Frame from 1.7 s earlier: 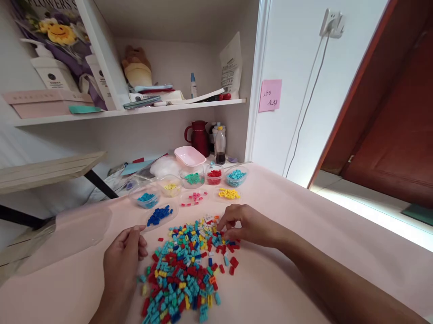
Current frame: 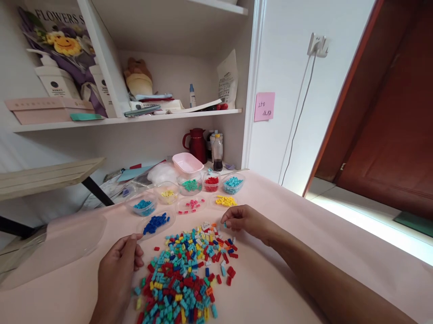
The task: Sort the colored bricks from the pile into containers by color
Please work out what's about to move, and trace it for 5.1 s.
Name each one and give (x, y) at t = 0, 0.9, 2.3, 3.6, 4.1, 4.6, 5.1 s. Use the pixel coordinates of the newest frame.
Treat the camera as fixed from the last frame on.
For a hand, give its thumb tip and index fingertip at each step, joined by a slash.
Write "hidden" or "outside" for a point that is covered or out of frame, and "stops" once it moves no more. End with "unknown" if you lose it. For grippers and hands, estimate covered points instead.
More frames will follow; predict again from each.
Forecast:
light blue brick: (225, 224) hidden hidden (232, 221) (234, 228) (232, 227) hidden
right hand: (226, 227)/(224, 227) (231, 229)/(228, 229) (233, 243)/(227, 244) (239, 225)/(232, 222) (244, 231)/(233, 230) (237, 231)/(232, 230) (237, 183)/(233, 179)

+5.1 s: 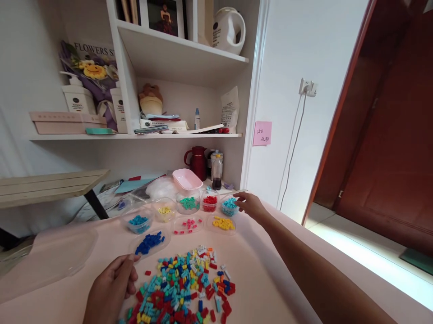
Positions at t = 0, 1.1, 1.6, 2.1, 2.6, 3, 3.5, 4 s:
right hand: (236, 205)/(233, 200) (218, 251)/(204, 240) (216, 255)/(204, 254) (209, 276)/(198, 276) (206, 273)/(199, 276) (224, 255)/(218, 255) (232, 264)/(223, 257) (230, 255)/(227, 254)

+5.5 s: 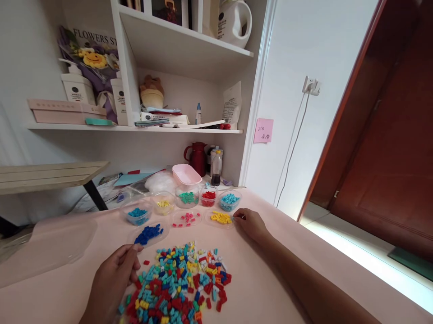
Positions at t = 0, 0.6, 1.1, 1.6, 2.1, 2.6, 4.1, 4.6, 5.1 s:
light blue brick: (233, 218) (230, 198) hidden hidden hidden hidden hidden hidden hidden
right hand: (237, 219)/(234, 219) (233, 201)/(230, 203) (227, 255)/(226, 257) (222, 253)/(217, 253) (225, 255)/(221, 254) (223, 255)/(220, 254) (223, 277)/(214, 271) (225, 268)/(218, 274) (220, 269)/(214, 271)

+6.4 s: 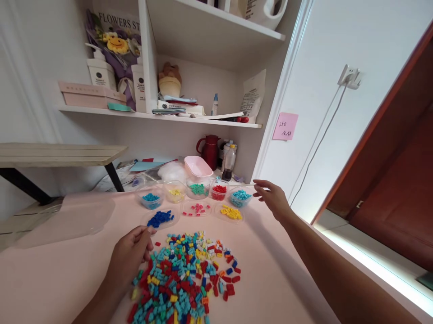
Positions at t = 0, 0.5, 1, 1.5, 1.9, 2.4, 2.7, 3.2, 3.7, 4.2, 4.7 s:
light blue brick: hidden hidden hidden hidden hidden hidden hidden hidden (221, 289) (225, 290) (228, 282)
right hand: (256, 187)/(254, 184) (239, 252)/(231, 248) (231, 255)/(221, 248) (234, 278)/(214, 242) (235, 277)/(216, 244) (228, 281)/(210, 244) (229, 280)/(220, 268) (228, 272)/(219, 270) (229, 291)/(224, 290) (233, 292)/(228, 293) (242, 270)/(235, 267)

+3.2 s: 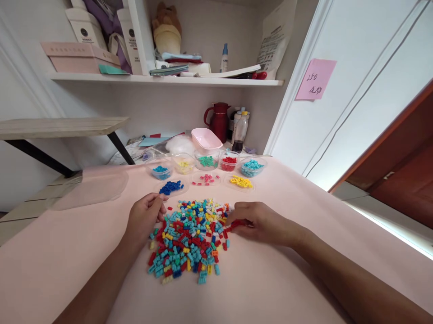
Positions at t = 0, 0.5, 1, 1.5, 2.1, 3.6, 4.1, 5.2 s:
light blue brick: hidden (230, 245) (233, 246) (236, 239) (240, 232) hidden hidden hidden
right hand: (236, 231)/(228, 230) (237, 247)/(232, 246) (240, 247)/(236, 248) (250, 230)/(243, 227) (247, 238)/(240, 235) (236, 210)/(228, 209) (228, 227)/(215, 228) (233, 202)/(223, 204)

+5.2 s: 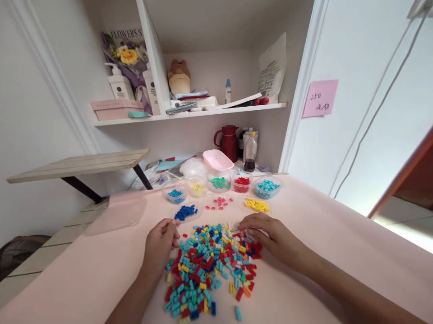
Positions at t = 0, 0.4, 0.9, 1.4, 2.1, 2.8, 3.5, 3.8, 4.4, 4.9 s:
light blue brick: hidden hidden hidden hidden hidden hidden (255, 270) (252, 256) (254, 230) hidden
left hand: (179, 222)/(181, 225) (184, 225)/(186, 225) (201, 240)/(207, 239) (186, 227)/(189, 230) (180, 222)/(183, 225) (181, 224)/(185, 226) (184, 225)/(186, 229) (184, 224)/(186, 228) (182, 225)/(185, 227) (180, 222)/(181, 225)
right hand: (248, 230)/(238, 231) (250, 231)/(240, 232) (255, 241)/(239, 245) (252, 247)/(235, 252) (264, 247)/(256, 245) (260, 270)/(244, 264) (263, 271)/(253, 278) (257, 260)/(251, 256) (257, 229)/(253, 235) (254, 239)/(252, 243)

